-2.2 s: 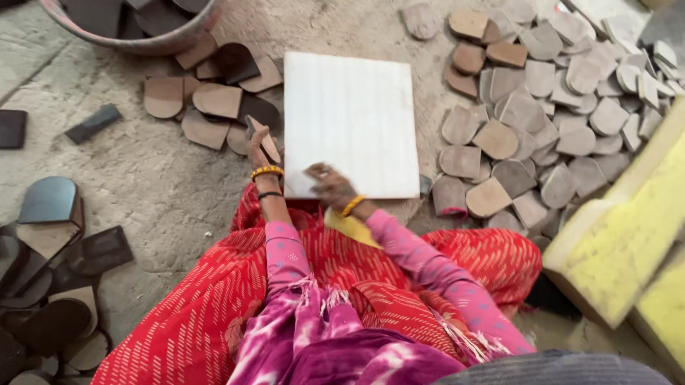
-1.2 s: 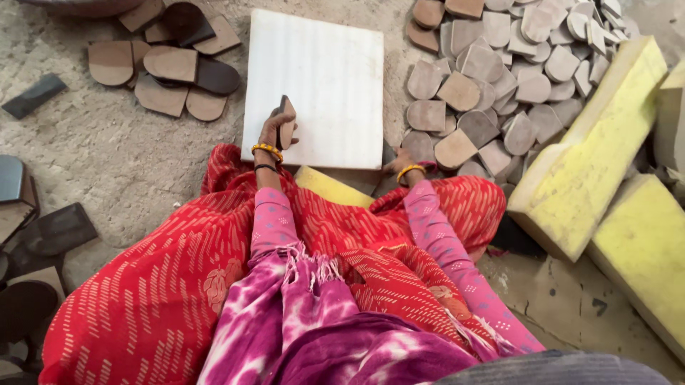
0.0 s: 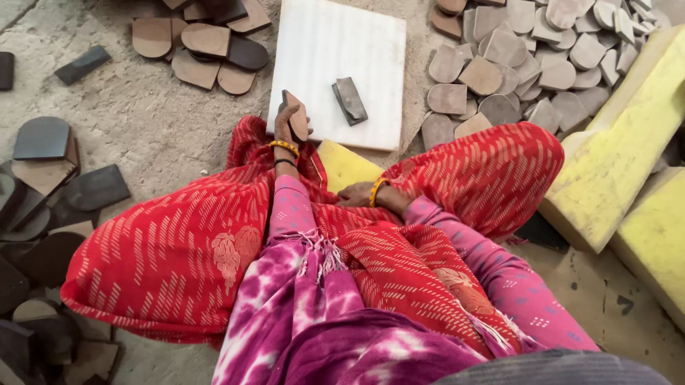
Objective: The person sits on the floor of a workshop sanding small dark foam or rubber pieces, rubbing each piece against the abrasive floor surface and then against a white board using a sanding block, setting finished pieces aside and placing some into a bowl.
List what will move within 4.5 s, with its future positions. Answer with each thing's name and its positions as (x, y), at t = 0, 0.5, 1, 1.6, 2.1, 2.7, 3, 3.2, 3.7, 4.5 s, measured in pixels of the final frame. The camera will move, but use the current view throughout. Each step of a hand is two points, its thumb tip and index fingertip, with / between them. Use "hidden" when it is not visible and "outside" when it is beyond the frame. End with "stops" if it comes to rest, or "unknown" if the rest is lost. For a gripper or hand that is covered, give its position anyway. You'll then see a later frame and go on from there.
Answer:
dark arch-shaped piece with tan back: (295, 115) (296, 118) (293, 119) (295, 120) (296, 115) (280, 96) (297, 91) (297, 95) (303, 105) (342, 114)
left hand: (297, 98)/(296, 93) (301, 99)/(299, 91) (294, 97)/(298, 92) (289, 93)/(302, 90) (267, 95)/(290, 83) (256, 80)/(273, 72) (301, 93)/(275, 70) (300, 100)/(268, 77) (301, 113)/(289, 100) (332, 130)/(329, 121)
right hand: (340, 204)/(345, 200) (320, 199)/(319, 188) (327, 198)/(323, 189) (336, 196)/(325, 189) (344, 199)/(347, 199) (350, 185)/(350, 184) (344, 207)/(341, 207) (344, 180)/(343, 177) (333, 138)/(337, 112) (348, 132)/(339, 114)

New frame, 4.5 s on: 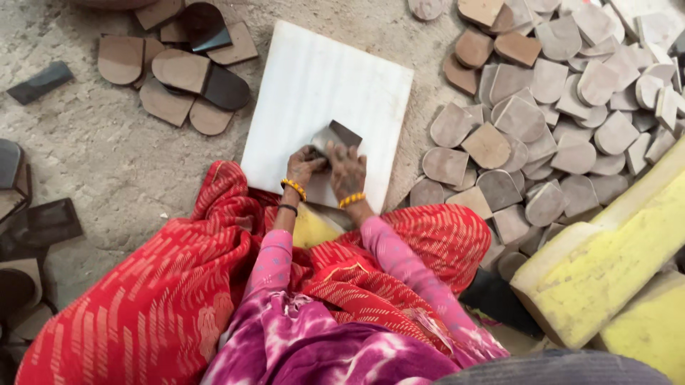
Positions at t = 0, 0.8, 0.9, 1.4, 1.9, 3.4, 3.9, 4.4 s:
dark arch-shaped piece with tan back: (337, 141) (339, 147) (341, 146) (341, 146) (341, 143) (334, 155) (333, 167) (343, 134)
gray rectangular sanding block: (330, 144) (351, 123) (338, 141) (322, 147) (325, 144) (380, 138) (380, 135) (337, 141)
left hand: (324, 158)/(323, 146) (327, 165)/(326, 149) (325, 165)/(326, 150) (327, 166)/(324, 155) (327, 166)/(324, 154) (322, 173)/(317, 174) (338, 173)/(325, 148) (341, 143)/(337, 136)
right hand: (339, 166)/(332, 146) (356, 157)/(348, 135) (350, 161)/(344, 138) (339, 157)/(330, 135) (342, 159)/(329, 137) (381, 134)/(386, 129) (382, 128)/(389, 125) (348, 152)/(342, 134)

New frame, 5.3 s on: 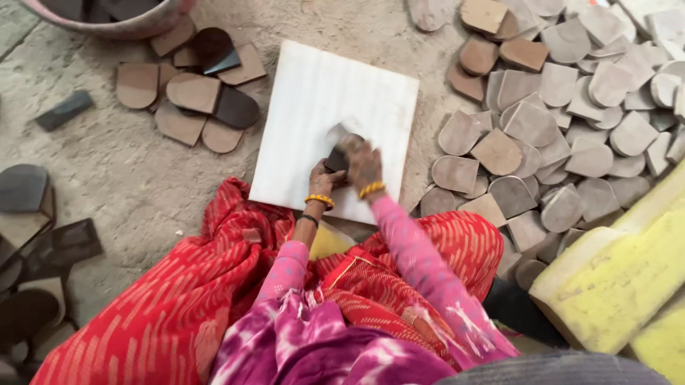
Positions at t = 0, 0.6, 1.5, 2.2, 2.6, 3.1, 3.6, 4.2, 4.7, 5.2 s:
dark arch-shaped piece with tan back: (345, 153) (350, 155) (348, 159) (342, 154) (346, 153) (330, 148) (334, 158) stops
gray rectangular sanding block: (344, 137) (342, 157) (363, 151) (337, 136) (338, 147) (360, 151) (344, 154) (345, 155) (352, 151) (325, 174)
left hand: (344, 170)/(341, 160) (346, 174)/(343, 162) (347, 175)/(342, 163) (344, 174)/(339, 157) (343, 173)/(338, 159) (325, 153)/(318, 143) (339, 162)/(342, 157) (336, 167)/(340, 154) (332, 165)/(339, 151) (332, 169)/(336, 156)
right hand: (355, 160)/(345, 143) (360, 170)/(345, 150) (367, 171)/(360, 149) (349, 158)/(342, 138) (352, 162)/(346, 142) (369, 169)/(371, 152) (358, 177)/(347, 146) (357, 178)/(343, 145) (359, 180)/(347, 149) (351, 180)/(335, 149)

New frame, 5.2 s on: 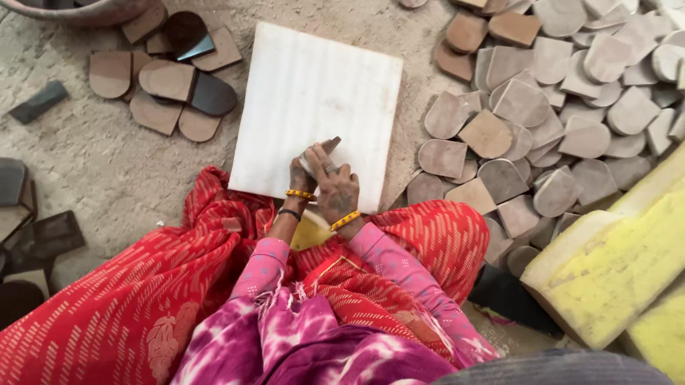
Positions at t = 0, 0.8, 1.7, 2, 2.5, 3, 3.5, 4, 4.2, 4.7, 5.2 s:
dark arch-shaped piece with tan back: (323, 151) (317, 152) (304, 166) (316, 160) (308, 158) (307, 163) (317, 154) (304, 160) stops
gray rectangular sanding block: (311, 163) (336, 138) (308, 157) (322, 143) (313, 147) (311, 155) (328, 129) (306, 145) (297, 158) (307, 154) (306, 146)
left hand: (321, 158)/(325, 144) (322, 165)/(320, 144) (311, 171)/(308, 164) (309, 166)/(314, 160) (308, 166)/(308, 161) (312, 169)/(312, 162) (321, 160)/(320, 145) (301, 165)/(308, 155) stops
right hand: (339, 168)/(321, 136) (343, 151)/(334, 124) (331, 169)/(318, 143) (331, 162)/(322, 135) (329, 162)/(325, 134) (333, 169)/(320, 142) (336, 149)/(326, 117) (312, 158)/(303, 133) (318, 173)/(312, 144) (329, 170)/(316, 141) (320, 167)/(306, 142)

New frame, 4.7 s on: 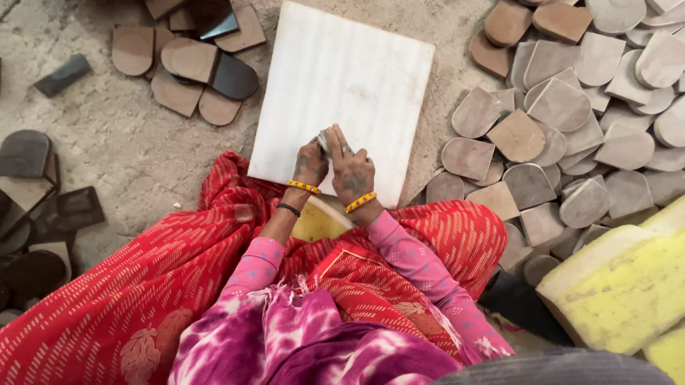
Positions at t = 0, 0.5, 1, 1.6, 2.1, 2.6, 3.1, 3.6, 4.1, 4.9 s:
gray rectangular sanding block: (325, 142) (324, 134) (325, 133) (313, 150) (320, 145) (345, 126) (347, 129) (330, 134) (313, 151) (308, 157)
right hand: (346, 160)/(336, 129) (337, 156)/(325, 130) (342, 161)/(333, 124) (339, 160)/(328, 126) (342, 159)/(331, 125) (351, 154)/(341, 122) (351, 145)/(346, 121) (346, 157)/(336, 124) (341, 159)/(329, 127) (337, 162)/(321, 132)

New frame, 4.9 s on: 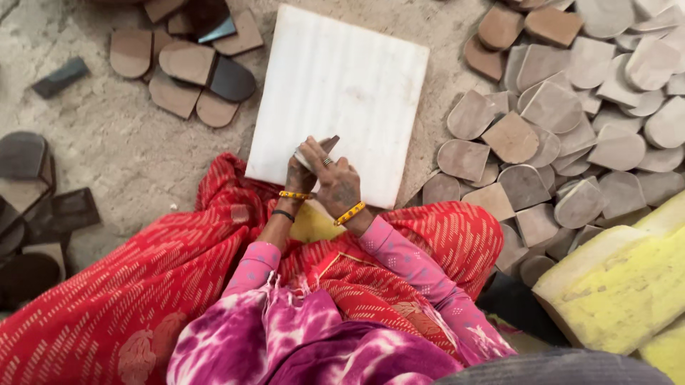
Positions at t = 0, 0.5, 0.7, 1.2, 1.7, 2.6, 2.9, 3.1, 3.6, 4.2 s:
dark arch-shaped piece with tan back: (323, 149) (302, 146) (304, 140) hidden hidden hidden hidden hidden hidden hidden
gray rectangular sanding block: (305, 159) (368, 130) (370, 128) (374, 132) (370, 133) (360, 125) (356, 118) (370, 114) (374, 105) (370, 108)
tan arch-shaped piece with dark face: (186, 62) (186, 62) (186, 62) (186, 62) (192, 62) (245, 75) (292, 94) (335, 116) (343, 127) (335, 128)
left hand: (320, 158)/(323, 149) (310, 149)/(305, 135) (307, 136)/(292, 118) (214, 38)/(202, 26) (233, 87)/(228, 81) (254, 94)/(247, 88) (292, 94)/(283, 81) (332, 107)/(326, 93) (280, 35)/(279, 28) (333, 137)/(314, 111)
right hand: (334, 164)/(318, 135) (362, 131)/(363, 121) (368, 125)/(366, 120) (371, 127)/(366, 120) (367, 128)/(362, 122) (357, 120)/(352, 115) (355, 114)/(349, 109) (367, 106)/(361, 105) (370, 108)/(375, 102) (367, 110)/(372, 105)

